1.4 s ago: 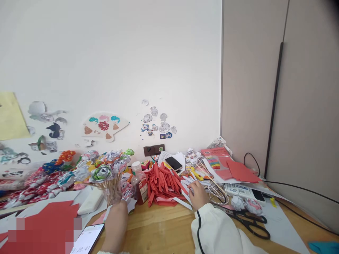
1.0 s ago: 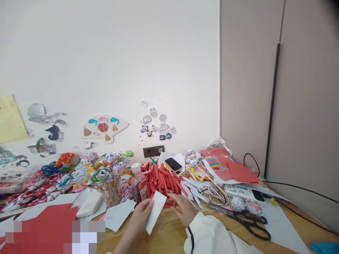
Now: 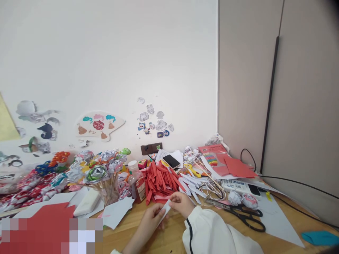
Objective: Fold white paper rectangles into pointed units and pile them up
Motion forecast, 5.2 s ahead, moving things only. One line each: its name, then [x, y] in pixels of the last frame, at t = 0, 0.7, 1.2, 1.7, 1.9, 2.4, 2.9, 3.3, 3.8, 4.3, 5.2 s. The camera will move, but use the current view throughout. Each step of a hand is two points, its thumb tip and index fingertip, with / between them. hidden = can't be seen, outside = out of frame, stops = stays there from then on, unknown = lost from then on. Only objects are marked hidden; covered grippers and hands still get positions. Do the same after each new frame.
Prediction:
white paper rectangle: [164, 212] [166, 207] [167, 205] [167, 204] [167, 204] [164, 218] [165, 209] [165, 215] [165, 214] [166, 216] [166, 219]
left hand: [167, 208]/[167, 213] [165, 206]/[163, 215] [169, 214]/[167, 213] [168, 215]/[166, 213] [169, 216]/[165, 214] [165, 207]/[174, 216] [168, 207]/[170, 212] [167, 207]/[169, 210] [166, 206]/[167, 205] [167, 204]/[168, 208] [168, 207]/[169, 207]
right hand: [168, 204]/[170, 200] [169, 199]/[171, 200] [168, 204]/[169, 208] [174, 191]/[170, 204] [173, 193]/[174, 203] [171, 199]/[173, 211] [170, 198]/[166, 201] [168, 205]/[165, 203] [172, 196]/[168, 199] [168, 202]/[171, 202] [168, 202]/[169, 204]

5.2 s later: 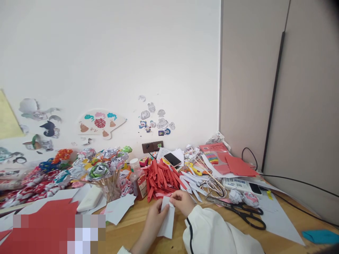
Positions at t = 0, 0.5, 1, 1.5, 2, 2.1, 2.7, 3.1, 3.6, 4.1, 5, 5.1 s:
white paper rectangle: [167, 217] [168, 217] [172, 218] [176, 219] [173, 220] [173, 221] [173, 220] [173, 221] [174, 223] stops
left hand: [170, 206]/[170, 206] [169, 203]/[169, 203] [165, 198]/[171, 204] [167, 201]/[174, 205] [172, 207]/[174, 208] [167, 202]/[173, 206] [169, 204]/[170, 209] [164, 200]/[170, 208] [166, 203]/[171, 211] [169, 206]/[168, 215] stops
right hand: [170, 201]/[170, 203] [172, 203]/[172, 204] [171, 203]/[172, 204] [173, 203]/[172, 203] [171, 206]/[171, 205] [171, 206]/[171, 205] [171, 203]/[170, 205] [171, 202]/[171, 205] [170, 205]/[170, 207] [170, 205]/[170, 208] [172, 206]/[170, 207] [172, 208]/[171, 210]

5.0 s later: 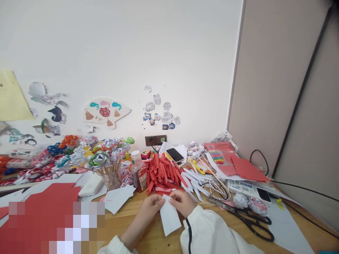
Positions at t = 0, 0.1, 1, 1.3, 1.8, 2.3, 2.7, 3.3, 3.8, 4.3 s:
white paper rectangle: [169, 216] [171, 218] [163, 196] [161, 195] [164, 207] [165, 205] [165, 208] [165, 205] [165, 208] [166, 211]
left hand: [168, 200]/[164, 208] [168, 201]/[165, 208] [160, 194]/[154, 189] [159, 194]/[155, 188] [168, 203]/[171, 202] [169, 200]/[170, 202] [169, 199]/[170, 207] [168, 200]/[169, 198] [169, 199]/[169, 206] [169, 203]/[169, 206]
right hand: [170, 200]/[168, 200] [170, 202]/[169, 203] [168, 199]/[164, 192] [167, 198]/[165, 187] [170, 196]/[166, 191] [173, 193]/[168, 191] [168, 200]/[168, 196] [172, 193]/[168, 195] [168, 200]/[170, 198] [170, 196]/[170, 200]

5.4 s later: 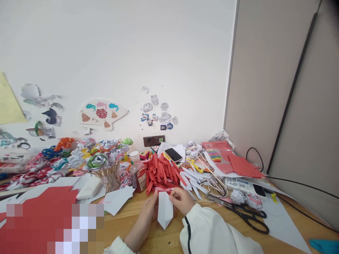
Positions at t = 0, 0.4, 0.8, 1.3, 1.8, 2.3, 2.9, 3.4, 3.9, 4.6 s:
white paper rectangle: [165, 210] [167, 213] [169, 216] [167, 216] [168, 218] [169, 216] [168, 207] [167, 196] stops
left hand: [160, 191]/[167, 199] [165, 194]/[168, 202] [166, 198]/[170, 201] [167, 201]/[166, 201] [166, 199]/[164, 205] [166, 198]/[165, 204] [163, 195]/[161, 200] [163, 194]/[161, 195] [162, 196]/[162, 193] [160, 191]/[163, 193]
right hand: [170, 197]/[171, 199] [171, 200]/[170, 201] [168, 204]/[171, 204] [167, 200]/[169, 203] [168, 201]/[170, 204] [168, 200]/[170, 204] [169, 196]/[169, 199] [173, 195]/[172, 195] [173, 194]/[170, 194] [173, 192]/[171, 192]

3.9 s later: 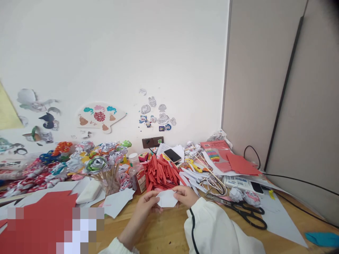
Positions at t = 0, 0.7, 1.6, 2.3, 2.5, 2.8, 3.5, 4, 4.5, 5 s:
white paper rectangle: [167, 199] [166, 199] [170, 206] [170, 205] [170, 203] [170, 207] [171, 193] [164, 188] stops
left hand: [161, 197]/[162, 195] [160, 192]/[162, 194] [166, 201]/[165, 204] [166, 201]/[163, 207] [166, 201]/[163, 207] [168, 203]/[168, 211] [163, 199]/[163, 195] [156, 194]/[157, 194] [159, 194]/[159, 193] [160, 193]/[160, 193]
right hand: [173, 195]/[170, 195] [173, 193]/[171, 193] [171, 200]/[169, 199] [173, 196]/[171, 193] [174, 194]/[173, 196] [173, 195]/[172, 199] [177, 185]/[178, 184] [174, 191]/[174, 188] [173, 191]/[173, 191] [172, 190]/[174, 191]

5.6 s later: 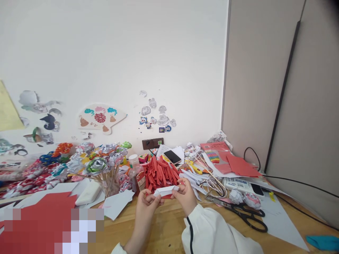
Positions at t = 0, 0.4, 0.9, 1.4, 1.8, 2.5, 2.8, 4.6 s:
white paper rectangle: [166, 190] [165, 196] [166, 198] [166, 200] [167, 200] [164, 199] [164, 199] [186, 179]
left hand: [161, 194]/[151, 193] [166, 199]/[162, 197] [165, 201]/[165, 200] [166, 203]/[166, 198] [162, 198]/[164, 200] [160, 198]/[157, 197] [159, 195]/[157, 196] [121, 200]/[126, 201]
right hand: [172, 191]/[178, 183] [167, 198]/[171, 189] [170, 198]/[170, 191] [170, 198]/[169, 195] [170, 199]/[169, 197] [168, 202]/[168, 196] [168, 200]/[170, 200] [191, 182]/[187, 180]

